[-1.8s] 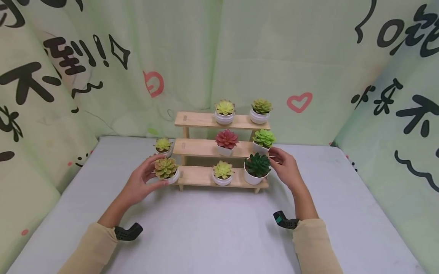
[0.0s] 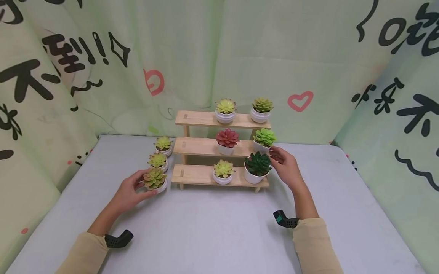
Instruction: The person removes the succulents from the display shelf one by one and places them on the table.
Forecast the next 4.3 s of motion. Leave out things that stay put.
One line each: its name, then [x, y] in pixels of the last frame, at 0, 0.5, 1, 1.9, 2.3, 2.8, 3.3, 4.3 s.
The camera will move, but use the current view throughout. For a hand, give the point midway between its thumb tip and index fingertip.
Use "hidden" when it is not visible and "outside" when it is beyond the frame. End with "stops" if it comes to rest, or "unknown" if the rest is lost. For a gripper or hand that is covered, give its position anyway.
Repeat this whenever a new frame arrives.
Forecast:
left hand: [164, 180] [163, 183] [163, 182] [162, 178] [161, 176] [161, 172] [164, 169] [170, 154]

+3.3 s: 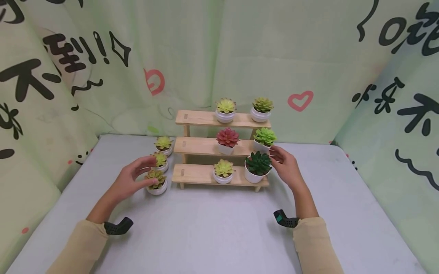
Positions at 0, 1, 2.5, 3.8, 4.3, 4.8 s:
left hand: [164, 168] [170, 153] [182, 135] [192, 122] [196, 120] [198, 118]

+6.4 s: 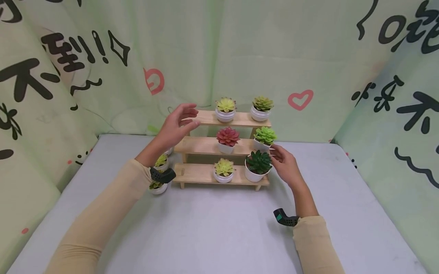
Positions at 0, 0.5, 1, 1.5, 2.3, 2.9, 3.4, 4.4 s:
left hand: [205, 114] [208, 113] [212, 112] [215, 111] [221, 108] [226, 108] [229, 108] [232, 107]

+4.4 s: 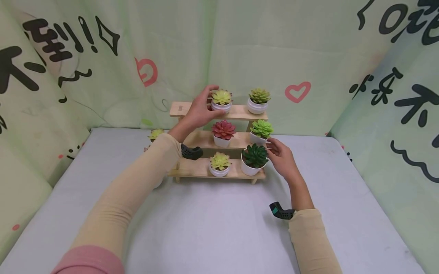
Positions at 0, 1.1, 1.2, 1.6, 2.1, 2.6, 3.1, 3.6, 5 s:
yellow-green succulent in ribbed white pot: [221, 102] [219, 102] [218, 102] [216, 101] [212, 102] [210, 102] [208, 102] [204, 102] [193, 103]
left hand: [228, 100] [226, 101] [225, 101] [223, 100] [219, 101] [216, 101] [216, 101] [211, 102] [201, 103]

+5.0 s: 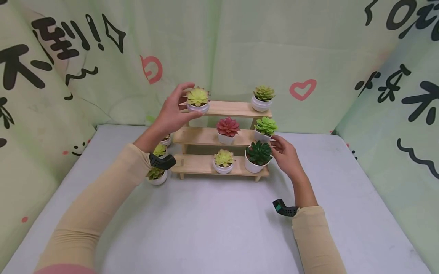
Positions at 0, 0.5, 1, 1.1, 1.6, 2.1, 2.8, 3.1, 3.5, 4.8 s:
yellow-green succulent in ribbed white pot: [198, 100] [194, 101] [190, 102] [189, 101] [183, 103] [178, 104] [170, 107] [166, 108] [160, 109] [147, 119]
left hand: [206, 100] [201, 101] [197, 101] [197, 101] [192, 103] [187, 104] [178, 106] [175, 107] [170, 108] [155, 116]

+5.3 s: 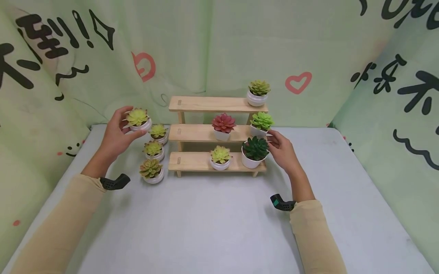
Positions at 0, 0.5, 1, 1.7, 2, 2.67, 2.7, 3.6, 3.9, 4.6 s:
yellow-green succulent in ribbed white pot: [139, 120] [138, 122] [135, 125] [133, 128] [132, 129] [133, 131] [133, 131] [134, 136] [135, 137] [138, 142]
left hand: [147, 117] [145, 120] [143, 123] [142, 126] [142, 127] [143, 129] [142, 129] [144, 133] [144, 135] [147, 140]

